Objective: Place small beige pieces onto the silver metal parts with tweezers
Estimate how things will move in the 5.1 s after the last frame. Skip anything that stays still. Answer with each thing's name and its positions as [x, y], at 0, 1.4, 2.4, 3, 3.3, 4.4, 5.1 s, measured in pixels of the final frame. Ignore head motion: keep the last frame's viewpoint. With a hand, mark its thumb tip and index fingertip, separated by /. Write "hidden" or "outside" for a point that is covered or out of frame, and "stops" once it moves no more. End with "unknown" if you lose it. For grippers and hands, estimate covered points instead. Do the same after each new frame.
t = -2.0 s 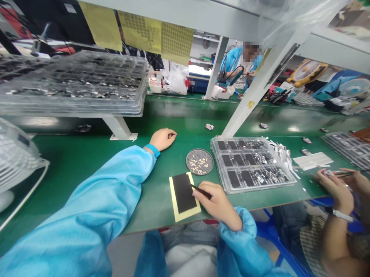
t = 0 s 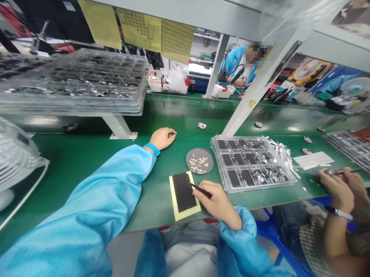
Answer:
small silver and pink metal casing: [202, 125] [202, 125] [202, 125] [202, 125] [202, 125] [202, 125] [192, 122]
left hand: [174, 135]/[176, 135] [174, 136]/[176, 135] [174, 135]/[176, 135] [174, 135]/[177, 135] [174, 136]/[177, 135] [175, 137]/[177, 136] [189, 129]/[178, 123]

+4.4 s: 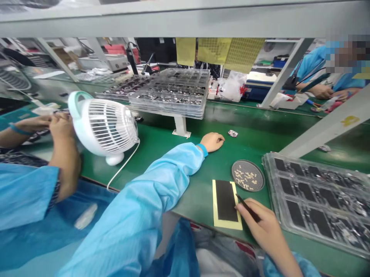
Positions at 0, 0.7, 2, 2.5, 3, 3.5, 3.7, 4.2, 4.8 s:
black tweezers: [247, 209] [243, 207] [266, 195] [259, 192] [265, 195] [262, 201] [260, 200] [257, 202] [261, 205]
small silver and pink metal casing: [232, 133] [231, 131] [225, 182] [226, 188] [227, 187] [229, 186] [229, 186] [229, 186] [233, 185]
yellow sheet with black adhesive pads: [227, 204] [227, 204] [227, 204] [226, 211] [230, 210] [234, 209] stops
left hand: [222, 142]/[224, 142] [237, 137]/[227, 129] [230, 183]/[230, 183] [230, 188]/[230, 186] [229, 187]/[230, 184] [233, 185]/[232, 182] [233, 185]/[232, 182] [234, 184]/[232, 181] [236, 183]/[239, 179]
right hand: [239, 207]/[239, 215] [239, 207]/[239, 213] [246, 193]/[249, 192] [242, 189]/[246, 190] [247, 190]/[248, 190] [240, 191]/[245, 190] [240, 191]/[244, 190] [239, 193]/[242, 191] [243, 193]/[248, 193]

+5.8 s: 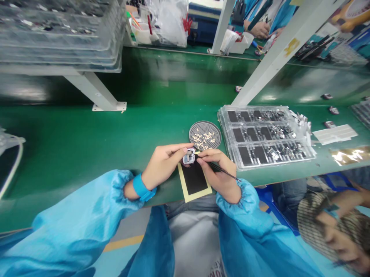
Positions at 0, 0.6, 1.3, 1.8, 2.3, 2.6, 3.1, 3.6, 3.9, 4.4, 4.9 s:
black tweezers: [217, 166] [220, 166] [222, 164] [220, 164] [222, 162] [228, 165] [275, 110] [268, 108] [278, 106] [214, 151] [210, 149]
small silver and pink metal casing: [188, 156] [190, 156] [187, 153] [187, 152] [186, 152] [182, 145] [191, 155] [191, 157] [192, 160] [187, 154] [190, 152]
small black screen module with circuitry: hidden hidden hidden hidden hidden hidden hidden [269, 118] [268, 112] [192, 154] [193, 152]
left hand: [189, 149]/[194, 145] [188, 149]/[194, 145] [192, 151]/[192, 143] [190, 150]/[192, 143] [190, 149]/[191, 141] [188, 149]/[182, 136] [198, 152]/[192, 147] [198, 153]/[193, 149] [198, 156]/[195, 152] [184, 146]/[192, 144] [192, 161]/[195, 142]
right hand: [201, 162]/[203, 161] [203, 161]/[206, 160] [203, 162]/[207, 161] [201, 164]/[205, 163] [204, 162]/[209, 160] [223, 160]/[214, 175] [266, 115]/[267, 118] [260, 119]/[267, 117] [263, 111]/[259, 109] [198, 159]/[199, 156] [195, 155]/[199, 161]

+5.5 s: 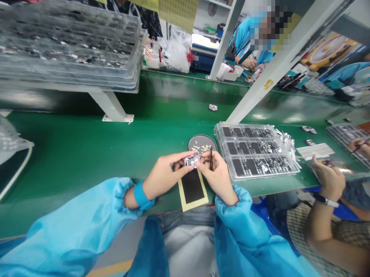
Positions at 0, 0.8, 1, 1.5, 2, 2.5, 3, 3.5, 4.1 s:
black tweezers: [211, 159] [210, 161] [210, 161] [210, 163] [203, 161] [205, 163] [206, 164] [215, 163] [204, 168]
small silver and pink metal casing: [191, 161] [193, 163] [193, 163] [193, 163] [193, 164] [193, 166] [194, 167] [193, 169] [188, 167]
small black screen module with circuitry: [193, 161] [194, 163] [194, 163] [194, 163] [194, 165] [193, 167] [194, 169] [196, 170] [190, 167]
left hand: [192, 166]/[194, 153] [196, 170]/[196, 155] [197, 171]/[196, 156] [196, 170]/[198, 156] [194, 168]/[197, 160] [193, 169]/[198, 163] stops
right hand: [195, 164]/[200, 159] [194, 167]/[201, 159] [195, 167]/[202, 160] [196, 164]/[202, 160] [191, 166]/[197, 166] [190, 168]/[197, 169] [191, 166]/[197, 170] [204, 162]/[204, 164] [196, 169]/[194, 167]

